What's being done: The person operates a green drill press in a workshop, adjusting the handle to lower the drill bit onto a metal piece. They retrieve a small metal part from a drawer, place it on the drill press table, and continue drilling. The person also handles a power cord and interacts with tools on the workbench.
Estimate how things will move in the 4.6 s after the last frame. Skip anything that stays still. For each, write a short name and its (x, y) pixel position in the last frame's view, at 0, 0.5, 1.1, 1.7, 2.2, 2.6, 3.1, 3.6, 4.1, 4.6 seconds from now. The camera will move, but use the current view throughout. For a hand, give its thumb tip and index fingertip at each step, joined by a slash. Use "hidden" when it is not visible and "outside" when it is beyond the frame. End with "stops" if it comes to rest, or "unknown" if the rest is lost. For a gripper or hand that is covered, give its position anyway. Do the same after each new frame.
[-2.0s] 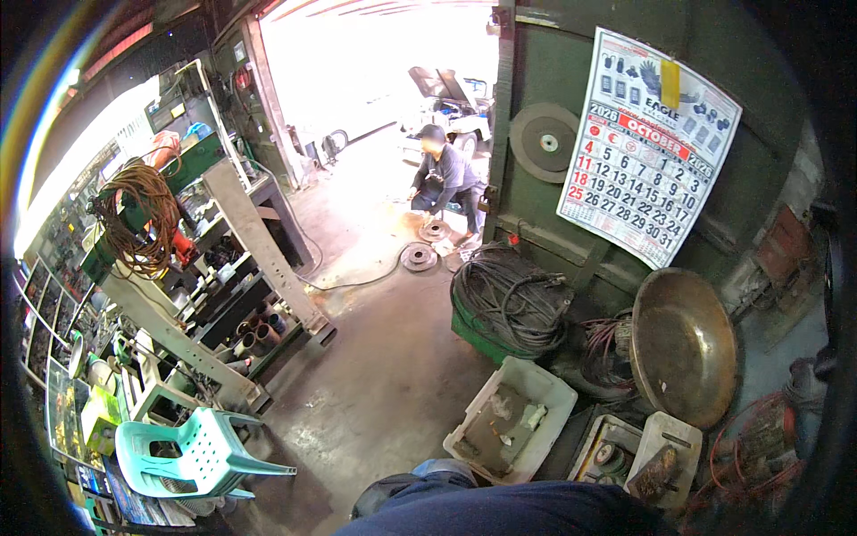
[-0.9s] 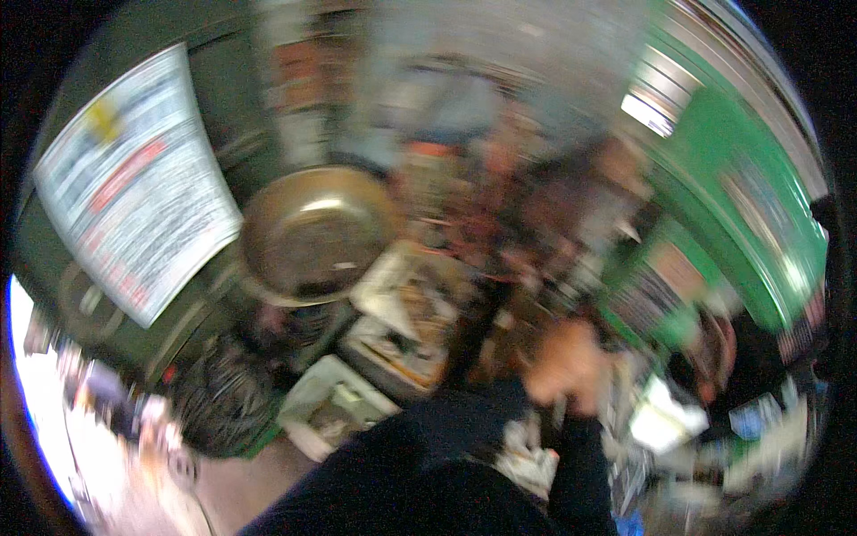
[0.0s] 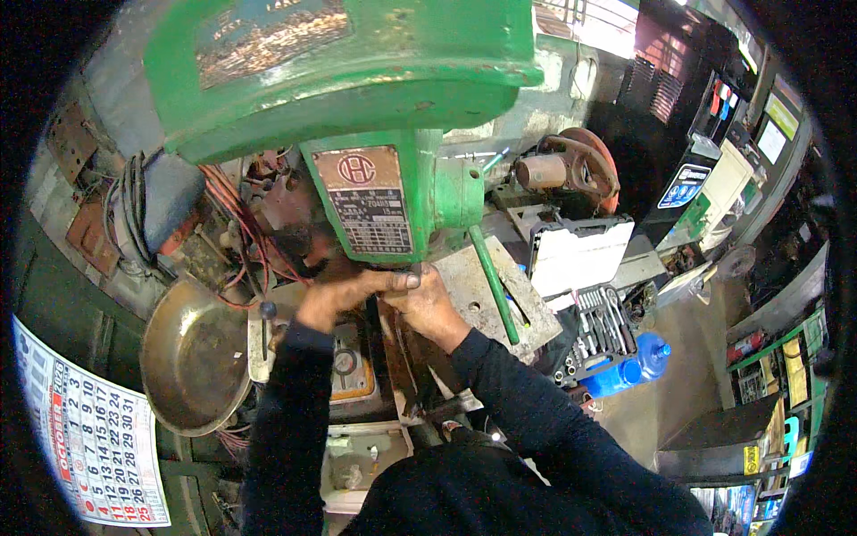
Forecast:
metal chuck key: hidden hidden hidden hidden hidden hidden hidden hidden (376, 482) (351, 510)
left hand: (422, 275)/(420, 263) (416, 285)/(420, 269) (420, 292)/(421, 270) (435, 271)/(426, 266) (382, 439)/(378, 422) (394, 434)/(382, 417) (318, 309)/(313, 299) (357, 338)/(354, 325) (379, 478)/(376, 472) (333, 492)/(346, 503)
right hand: (384, 296)/(374, 269) (381, 297)/(376, 270) (380, 307)/(373, 274) (387, 284)/(382, 263) (535, 454)/(543, 439) (541, 450)/(543, 432) (534, 450)/(534, 431) (537, 504)/(547, 492) (525, 459)/(529, 445) (402, 450)/(399, 436)

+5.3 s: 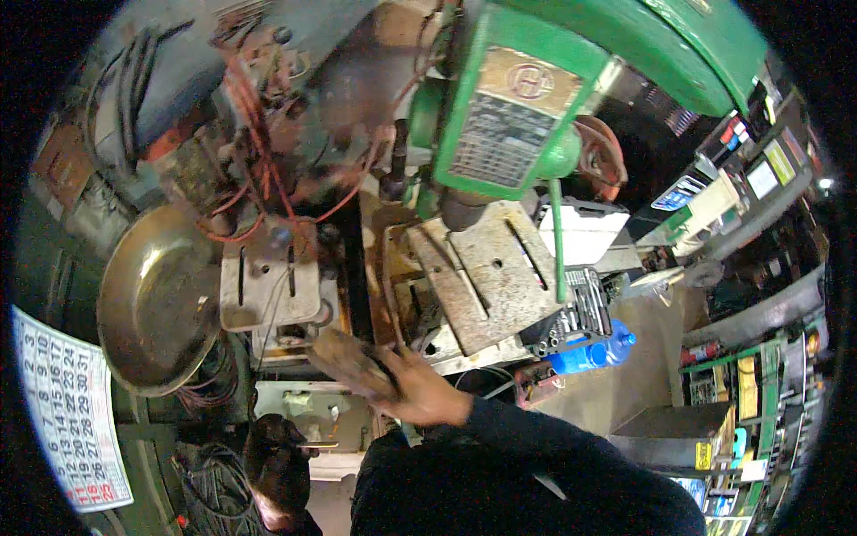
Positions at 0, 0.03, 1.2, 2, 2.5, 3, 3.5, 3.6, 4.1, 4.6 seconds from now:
drilled wooden block: (351, 364) (377, 376) (549, 284) (549, 284) (549, 284) (549, 284) (514, 283) (523, 280) (539, 258) (611, 267)
metal chuck key: (315, 445) (318, 437) (464, 271) (467, 246) (467, 243) (465, 249) (458, 244) (456, 242) (455, 242) (464, 243)
left hand: (297, 444)/(278, 420) (300, 434)/(283, 409) (456, 291)/(444, 290) (445, 253)/(428, 213) (449, 246)/(439, 200) (458, 269)/(440, 195) (455, 255)/(431, 175) (455, 258)/(431, 178) (455, 260)/(422, 176) (462, 257)/(436, 175)
right hand: (378, 404)/(378, 345) (403, 414)/(400, 354) (467, 272)/(450, 270) (466, 249)/(484, 256) (461, 241)/(481, 259) (482, 303)/(502, 281) (536, 298)/(564, 291) (541, 301)/(562, 289) (564, 283)/(567, 251) (590, 292)/(614, 242)

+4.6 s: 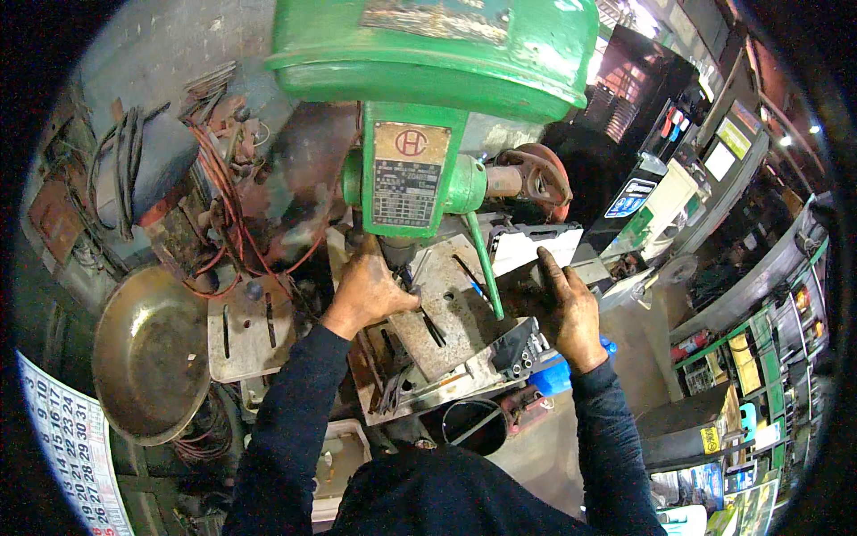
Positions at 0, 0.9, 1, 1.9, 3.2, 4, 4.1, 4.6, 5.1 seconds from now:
drilled wooden block: (546, 279) (503, 296) (603, 344) (480, 302) (495, 298) stops
metal chuck key: (414, 281) (441, 269) (444, 270) (417, 278) (409, 280) (427, 294) (425, 293) (418, 286) (410, 276)
dark drill chuck: (398, 252) (413, 244) (417, 244) (402, 249) (385, 254) (390, 247) (393, 249) stops
left hand: (414, 294)/(382, 225) (428, 287)/(412, 257) (430, 295)/(407, 279) (432, 282)/(390, 223) (399, 295)/(381, 272) (422, 251)/(407, 224) (416, 252)/(409, 229) (411, 258)/(405, 226) (401, 308)/(377, 245)
right hand: (537, 306)/(549, 256) (521, 346)/(522, 309) (520, 387)/(561, 328) (495, 343)/(525, 289) (424, 324)/(435, 304) (419, 304)/(426, 295) (419, 304)/(430, 296) (412, 294)/(426, 285) (406, 284)/(423, 279)

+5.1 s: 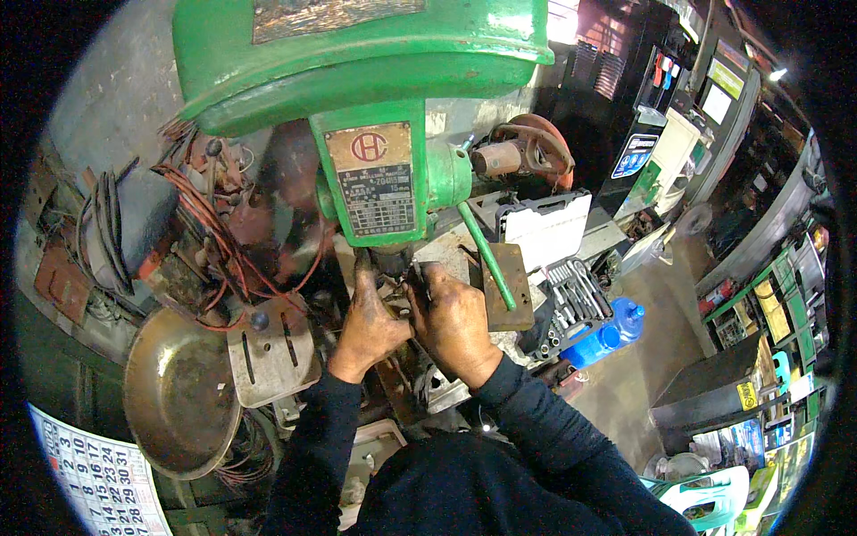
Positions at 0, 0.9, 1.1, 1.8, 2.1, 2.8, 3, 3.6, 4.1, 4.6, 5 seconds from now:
drilled wooden block: (506, 287) (491, 285) (511, 277) (399, 454) (418, 439) (533, 359) (568, 253) (520, 286) stops
metal chuck key: (412, 279) (406, 281) (412, 278) (432, 275) (428, 277) (412, 280) (409, 281) (419, 287) (420, 274) (428, 292) (415, 281)
dark drill chuck: (391, 260) (375, 257) (386, 255) (405, 247) (399, 251) (383, 259) (376, 259) (377, 262) (387, 255) (382, 256) (390, 261)
left hand: (412, 310)/(376, 251) (419, 289)/(374, 247) (428, 285)/(374, 237) (431, 269)/(379, 229) (434, 285)/(395, 242) (417, 292)/(368, 246) (416, 291)/(358, 245) (406, 296)/(381, 261) (408, 263)/(409, 236) (408, 260)/(401, 228) (386, 278)/(383, 234)
right hand: (410, 288)/(427, 279) (490, 266)/(506, 273) (516, 253)/(512, 257) (459, 511)/(436, 506) (459, 492)/(430, 509) (544, 396)/(548, 357) (584, 241)/(600, 217) (426, 287)/(443, 267) (411, 287)/(428, 267) (422, 302)/(434, 286) (414, 298)/(425, 282)

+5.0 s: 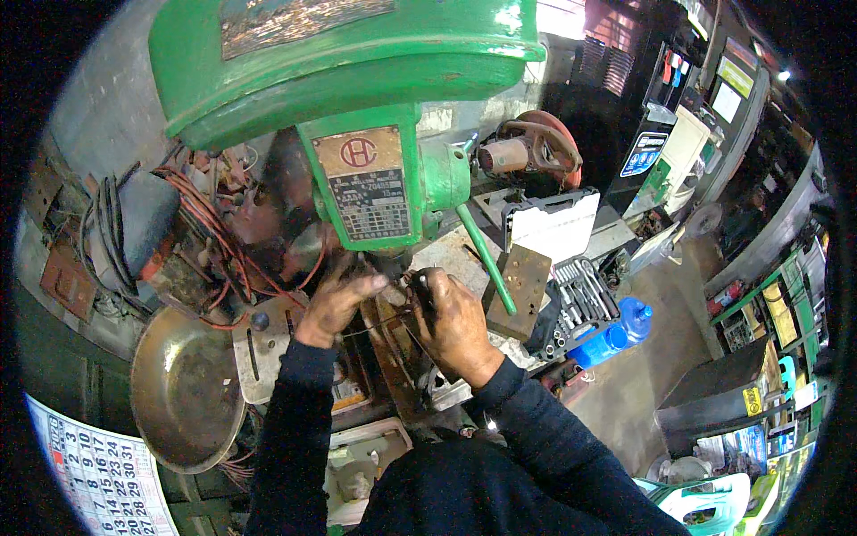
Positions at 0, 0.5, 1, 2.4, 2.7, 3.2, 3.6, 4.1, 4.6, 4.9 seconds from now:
drilled wooden block: (520, 292) (520, 292) (520, 292) (506, 305) (644, 313) (509, 269) (582, 249) (521, 287) (527, 285) (535, 285)
metal chuck key: (415, 283) (418, 283) (406, 280) (435, 270) (434, 258) (433, 261) (417, 274) (409, 280) (428, 280) (427, 277)
dark drill chuck: (390, 263) (392, 263) (385, 260) (404, 254) (404, 245) (402, 242) (390, 258) stops
left hand: (385, 280)/(384, 234) (409, 310)/(380, 264) (403, 288)/(365, 248) (434, 284)/(371, 238) (435, 286)/(374, 244) (428, 266)/(374, 225) (426, 285)/(364, 241) (418, 280)/(402, 277) (429, 296)/(417, 281) (423, 304)/(420, 283)
right hand: (415, 300)/(426, 284) (404, 290)/(428, 284) (485, 317)/(499, 288) (504, 346)/(503, 287) (553, 330)/(544, 258) (559, 289)/(530, 256) (602, 232)/(614, 216) (526, 253)/(525, 250) (535, 257)/(531, 264) (555, 258)/(544, 264)

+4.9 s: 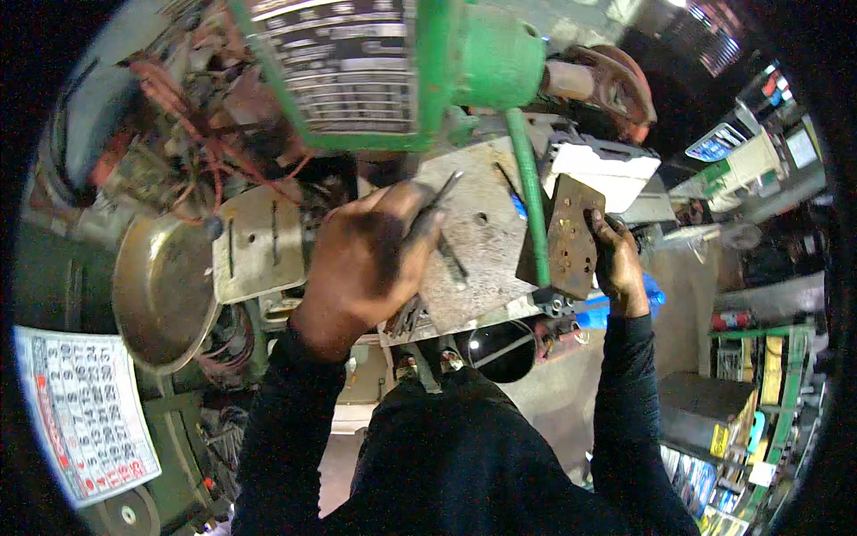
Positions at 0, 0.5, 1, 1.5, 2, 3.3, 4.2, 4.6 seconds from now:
drilled wooden block: (568, 237) (554, 336) (585, 302) (436, 239) (431, 242) (431, 242) (416, 229) (414, 240)
metal chuck key: (438, 198) (373, 300) (355, 330) (368, 341) hidden hidden hidden hidden
left hand: (424, 236)/(427, 205) (297, 295)/(294, 291) (356, 337)/(347, 339) (372, 345)/(364, 334) (403, 310)/(400, 253) (410, 304)/(394, 252) (391, 258)/(365, 230) (437, 297)/(405, 259)
right hand: (601, 215)/(584, 215) (571, 321)/(562, 309) (604, 270)/(596, 259) (448, 196)/(463, 193) (451, 312)/(483, 243) (515, 342)/(522, 331) (467, 231)/(476, 210) (450, 230)/(455, 209)

